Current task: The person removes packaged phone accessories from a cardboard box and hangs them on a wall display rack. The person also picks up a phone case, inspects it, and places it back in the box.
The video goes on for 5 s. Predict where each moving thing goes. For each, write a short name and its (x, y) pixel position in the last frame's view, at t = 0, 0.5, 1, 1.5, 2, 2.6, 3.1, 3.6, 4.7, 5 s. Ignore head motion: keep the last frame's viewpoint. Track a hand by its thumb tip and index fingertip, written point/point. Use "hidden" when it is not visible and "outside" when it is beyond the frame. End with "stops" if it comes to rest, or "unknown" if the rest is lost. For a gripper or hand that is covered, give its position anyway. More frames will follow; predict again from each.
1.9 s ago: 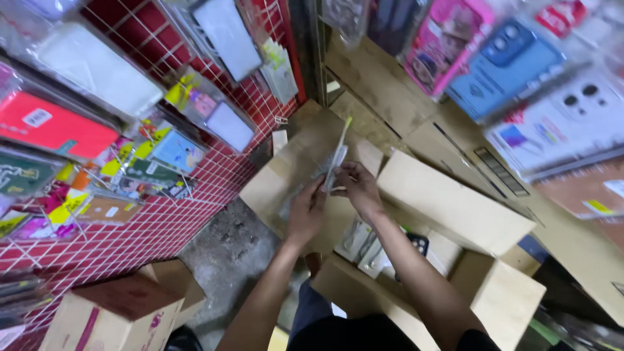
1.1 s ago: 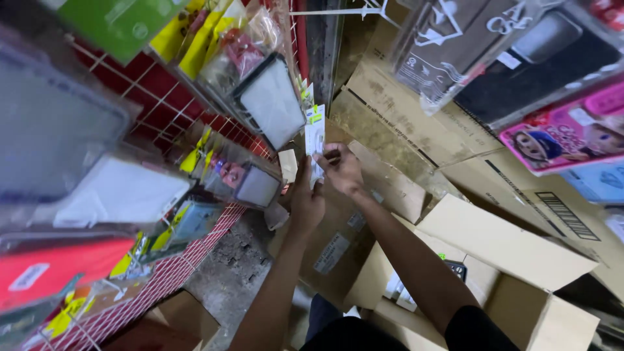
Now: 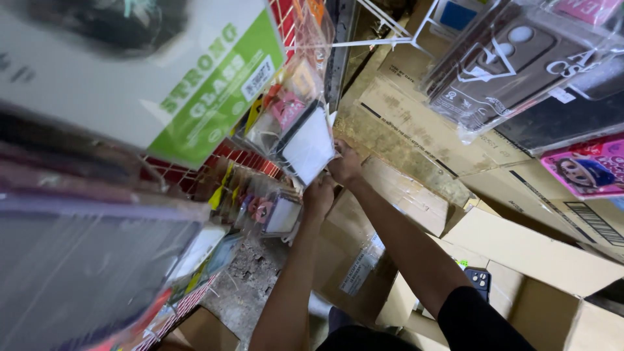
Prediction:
white and green cable pack: (430, 308) (430, 308) (430, 308) (430, 308) (430, 308) (430, 308) (445, 302) (445, 306) (484, 347) (489, 348)
left hand: (330, 176)/(326, 179) (334, 187)/(316, 168) (396, 242)/(381, 214) (480, 334)/(467, 307) outside/(454, 337) (453, 331)/(443, 328) (440, 323)/(437, 312) (443, 321)/(428, 307) outside outside
right hand: (327, 155)/(330, 141) (323, 164)/(337, 134) (400, 234)/(397, 206) (516, 331)/(518, 310) outside/(489, 344) (466, 337)/(462, 330) (449, 332)/(452, 311) (460, 331)/(460, 317) outside outside

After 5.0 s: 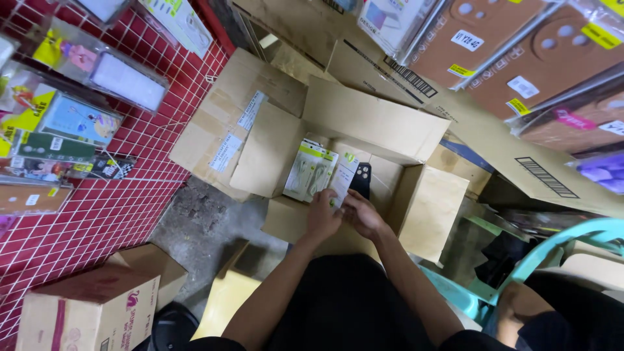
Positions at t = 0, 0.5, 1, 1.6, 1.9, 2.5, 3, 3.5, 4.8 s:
white and green cable pack: (342, 179) (350, 183) (334, 154) (231, 71) (197, 44) (187, 24) (191, 25) (192, 18) (185, 8)
left hand: (341, 210)/(332, 194) (338, 201)/(337, 193) (327, 174)/(326, 167) (231, 102)/(231, 93) (192, 70)/(191, 65) (184, 45)/(180, 32) (188, 49)/(188, 39) (192, 47)/(190, 36) (196, 12)/outside
right hand: (346, 195)/(340, 189) (347, 190)/(353, 190) (333, 162)/(340, 158) (222, 79)/(231, 65) (184, 48)/(198, 37) (176, 21)/(187, 13) (178, 21)/(189, 11) (184, 27)/(191, 8) (177, 7)/outside

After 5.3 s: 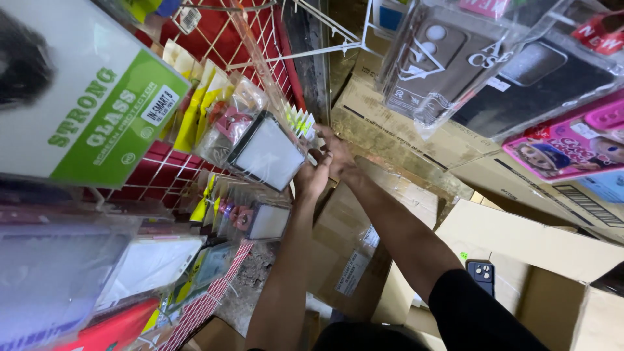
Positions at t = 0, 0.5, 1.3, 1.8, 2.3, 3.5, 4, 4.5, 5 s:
white and green cable pack: (312, 139) (313, 139) (277, 175) stops
white cable pack with lime stripe: (429, 297) (429, 297) (429, 297) (429, 297) (429, 297) (419, 293) (443, 309) (475, 338) outside
left hand: (331, 156)/(313, 143) (333, 159)/(312, 147) (415, 231)/(394, 203) (446, 324)/(434, 300) (426, 342)/(411, 323) (415, 313)/(398, 299) (439, 320)/(422, 312) outside/(473, 345) outside
right hand: (312, 151)/(316, 125) (314, 154)/(320, 127) (419, 226)/(428, 202) (488, 325)/(486, 312) outside/(458, 342) (435, 334)/(432, 312) (456, 335)/(450, 321) (490, 348)/(482, 335) outside

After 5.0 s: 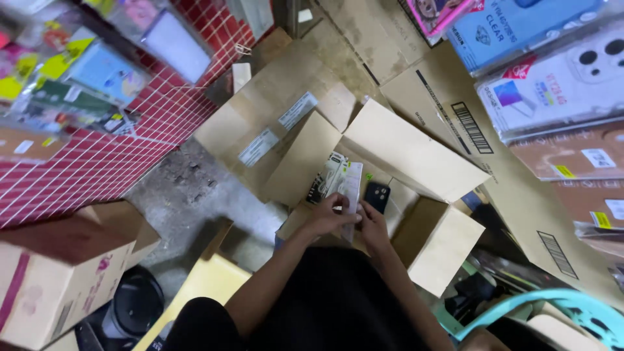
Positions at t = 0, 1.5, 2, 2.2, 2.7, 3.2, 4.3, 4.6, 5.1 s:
white cable pack with lime stripe: (351, 198) (274, 161) (222, 117) (210, 89) (190, 41) outside outside outside hidden
left hand: (358, 218)/(349, 207) (278, 206)/(265, 180) (207, 143)/(205, 121) (184, 115)/(190, 99) (163, 50)/(175, 42) outside outside outside (245, 11)/outside
right hand: (359, 207)/(352, 200) (281, 193)/(276, 176) (216, 144)/(218, 131) (190, 114)/(199, 98) (159, 36)/(171, 12) outside outside outside (246, 9)/outside

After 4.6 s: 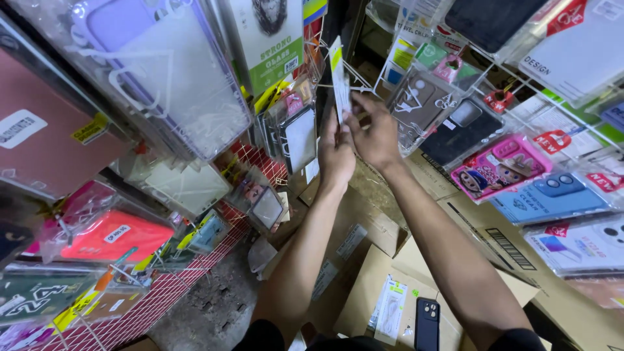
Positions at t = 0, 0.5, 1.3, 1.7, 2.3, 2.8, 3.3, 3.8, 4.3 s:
white and green cable pack: (392, 310) (392, 310) (392, 310) (392, 310) (392, 310) (392, 310) (380, 332) (386, 331) (399, 338)
left hand: (346, 126)/(338, 104) (371, 216)/(358, 197) outside outside outside outside outside/(365, 348) outside/(358, 343) outside/(376, 348)
right hand: (346, 115)/(353, 92) (377, 220)/(377, 202) outside outside outside outside outside/(375, 343) outside/(377, 340) outside/(398, 347)

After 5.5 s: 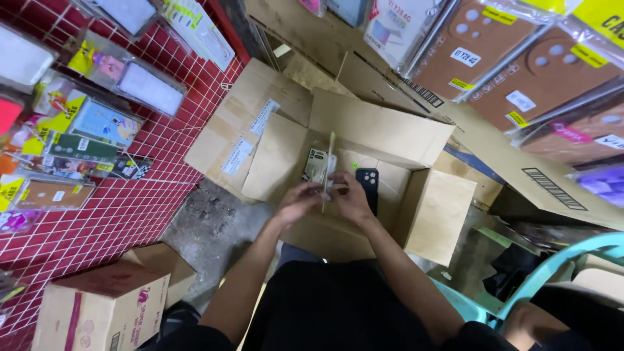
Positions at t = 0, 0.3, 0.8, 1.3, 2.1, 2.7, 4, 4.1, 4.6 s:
white and green cable pack: (328, 173) (332, 162) (324, 156) (255, 86) outside outside hidden hidden hidden
left hand: (323, 198)/(323, 188) (338, 191)/(320, 173) (334, 189)/(314, 170) (270, 131)/(255, 112) outside outside (239, 75)/(226, 47) (248, 90)/(239, 64) (294, 189)/(293, 176)
right hand: (331, 190)/(331, 177) (336, 189)/(337, 165) (331, 186)/(328, 161) (276, 125)/(268, 88) outside outside (267, 73)/(262, 53) (286, 97)/(282, 81) (336, 191)/(333, 180)

